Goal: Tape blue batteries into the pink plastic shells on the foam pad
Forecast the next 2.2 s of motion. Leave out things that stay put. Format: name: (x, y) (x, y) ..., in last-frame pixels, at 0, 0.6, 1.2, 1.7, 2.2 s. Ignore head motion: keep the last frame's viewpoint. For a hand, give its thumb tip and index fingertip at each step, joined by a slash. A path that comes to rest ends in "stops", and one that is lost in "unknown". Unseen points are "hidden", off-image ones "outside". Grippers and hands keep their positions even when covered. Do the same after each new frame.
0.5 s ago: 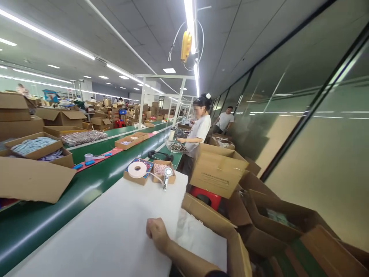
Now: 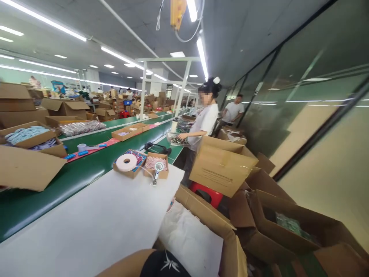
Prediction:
pink plastic shell: hidden (119, 207) (120, 209) (118, 182) (121, 177)
pink plastic shell: hidden (72, 244) (88, 237) (107, 195) (107, 189)

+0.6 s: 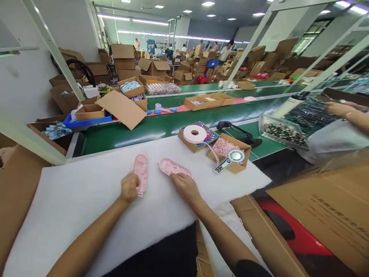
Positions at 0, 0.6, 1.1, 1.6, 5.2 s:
pink plastic shell: (174, 168) (173, 170) (177, 147) (178, 144) (178, 144)
pink plastic shell: (140, 173) (148, 175) (166, 153) (166, 148) (165, 149)
left hand: (142, 182)/(138, 187) (150, 196)/(152, 186) (172, 166)/(173, 163) (171, 162)/(171, 158) unknown
right hand: (175, 179)/(169, 179) (180, 186)/(181, 177) (180, 158)/(182, 154) (179, 155)/(185, 151) (182, 155)/(183, 150)

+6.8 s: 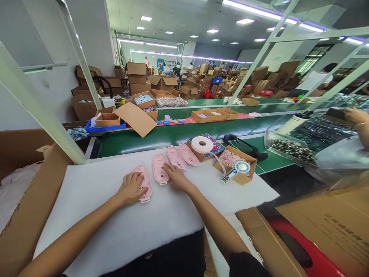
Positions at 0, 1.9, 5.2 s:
pink plastic shell: (142, 183) (147, 166) (147, 166)
right hand: (174, 179)/(162, 169) (180, 175)/(181, 173) (130, 214)/(129, 191)

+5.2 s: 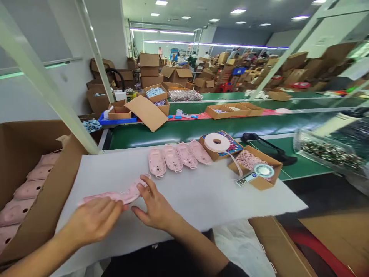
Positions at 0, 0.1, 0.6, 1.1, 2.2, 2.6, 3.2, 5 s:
pink plastic shell: (135, 190) (127, 196) (131, 183) (121, 189) (136, 168) (136, 165) (137, 165) (140, 154)
pink plastic shell: (101, 200) (102, 214) (98, 199) (91, 183) (112, 171) (121, 168) (120, 163) hidden
left hand: (123, 212)/(122, 213) (124, 219)/(123, 221) (105, 213)/(104, 213) (101, 197)/(103, 195) (119, 186)/(122, 180) (127, 185)/(129, 178) (141, 182)/(144, 173) unknown
right hand: (136, 209)/(135, 188) (133, 210)/(125, 195) (145, 199)/(136, 187) (135, 199)/(134, 190) (132, 186)/(130, 177) (134, 182)/(132, 173) (150, 175)/(152, 164) (192, 182)/(194, 192)

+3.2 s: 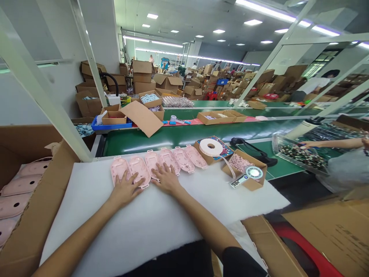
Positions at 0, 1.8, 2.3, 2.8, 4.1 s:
pink plastic shell: (139, 171) (144, 160) stops
pink plastic shell: (120, 170) hidden (136, 155) stops
pink plastic shell: hidden hidden hidden (125, 202) (164, 208)
pink plastic shell: hidden hidden hidden (93, 220) (101, 178)
right hand: (151, 181)/(152, 170) (192, 186)/(195, 197) (192, 186)/(195, 198) (132, 223)/(127, 218) (178, 228)/(167, 218)

